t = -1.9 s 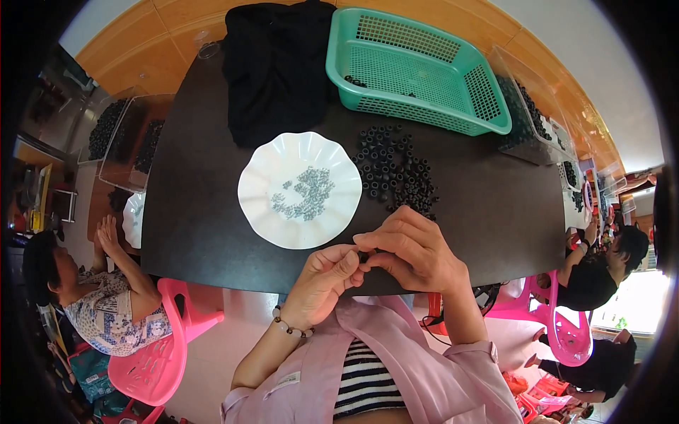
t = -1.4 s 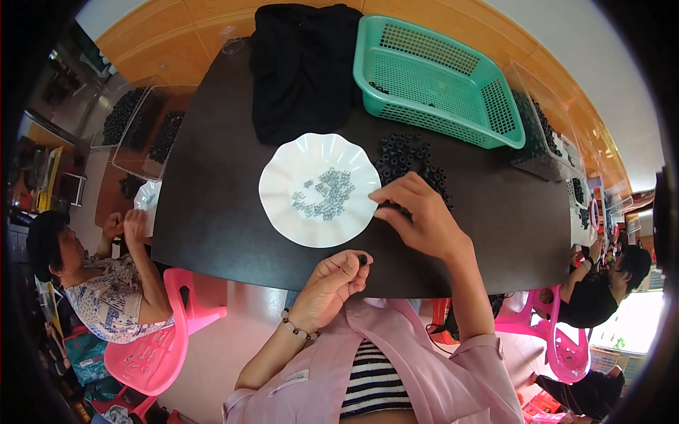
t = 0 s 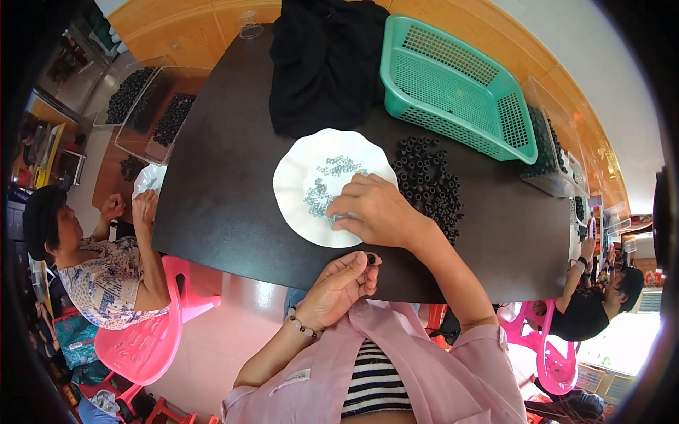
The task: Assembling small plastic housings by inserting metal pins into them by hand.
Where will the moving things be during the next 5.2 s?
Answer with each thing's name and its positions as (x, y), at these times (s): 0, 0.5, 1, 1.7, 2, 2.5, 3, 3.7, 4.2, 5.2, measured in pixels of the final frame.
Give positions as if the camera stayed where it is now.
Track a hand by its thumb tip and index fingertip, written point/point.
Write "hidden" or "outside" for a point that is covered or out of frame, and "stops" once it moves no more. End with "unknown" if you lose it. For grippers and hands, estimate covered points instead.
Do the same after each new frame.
small black plastic housing: (370, 259) (371, 259) (372, 259) (378, 252) (382, 254) (382, 261) (388, 261) (385, 260) stops
left hand: (362, 257)/(376, 262) (362, 257)/(377, 262) (361, 256)/(376, 263) (367, 251)/(382, 253) (368, 254)/(382, 254) stops
right hand: (344, 219)/(340, 206) (366, 180)/(359, 175) (339, 191)/(337, 186) (397, 241)/(393, 232) (392, 250)/(389, 244) (389, 261)/(389, 255) (399, 261)/(393, 256) (485, 219)/(486, 214) (468, 221)/(468, 213) (461, 223)/(464, 212)

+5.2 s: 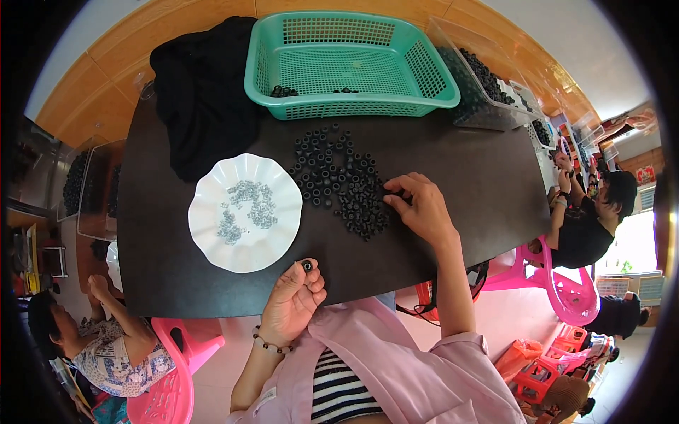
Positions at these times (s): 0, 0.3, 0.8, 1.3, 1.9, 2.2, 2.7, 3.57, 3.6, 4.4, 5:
small black plastic housing: (307, 265) (307, 265) (308, 265) (309, 264) (318, 265) (323, 265) (324, 271) (325, 277) (324, 276) (327, 277) (325, 284)
tiny silvery metal insert: (307, 265) (307, 265) (308, 265) (309, 264) (318, 265) (325, 265) hidden hidden hidden hidden hidden
small black plastic cap: hidden (384, 188) (395, 198) (382, 214) (359, 246) (344, 267) (331, 272) (331, 275) (331, 274) (332, 276) (329, 283)
left hand: (295, 264)/(311, 266) (295, 264)/(313, 264) (295, 264)/(313, 263) (296, 262)/(314, 265) (305, 264)/(324, 264) (310, 266)/(329, 266) (310, 271)/(321, 275) (316, 276)/(328, 281) (313, 275)/(327, 282) (311, 276)/(327, 281) (312, 284)/(327, 289)
right hand: (393, 199)/(392, 186) (393, 194)/(393, 185) (401, 195)/(391, 190) (386, 217)/(379, 202) (359, 253)/(365, 239) (348, 273)/(349, 260) (340, 277)/(336, 265) (331, 292)/(311, 268) (331, 293)/(310, 269) (329, 292)/(316, 267) (326, 294)/(315, 274)

